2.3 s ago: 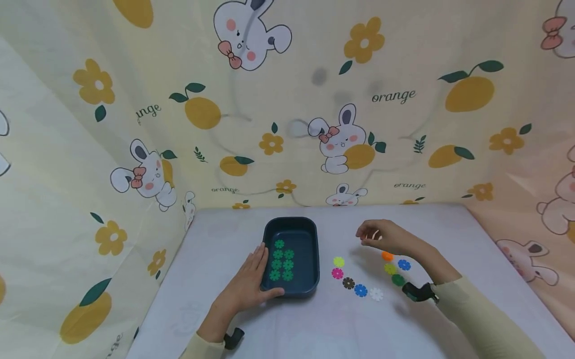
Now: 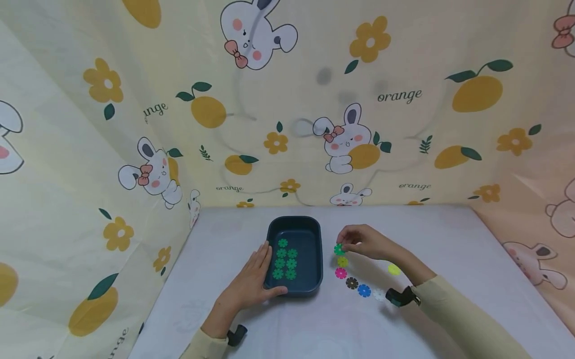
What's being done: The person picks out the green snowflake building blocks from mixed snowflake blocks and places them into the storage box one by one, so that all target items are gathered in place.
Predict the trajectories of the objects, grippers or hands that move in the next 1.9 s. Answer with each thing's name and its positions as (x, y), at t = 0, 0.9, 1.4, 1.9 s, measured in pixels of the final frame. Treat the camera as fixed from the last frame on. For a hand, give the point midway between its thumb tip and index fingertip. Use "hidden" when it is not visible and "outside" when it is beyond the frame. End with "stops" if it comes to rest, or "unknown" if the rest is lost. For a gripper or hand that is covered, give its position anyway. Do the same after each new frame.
green snowflake block: (340, 249) (298, 238) (294, 241) (293, 242)
right hand: (345, 247) (302, 234) (299, 236) (297, 237)

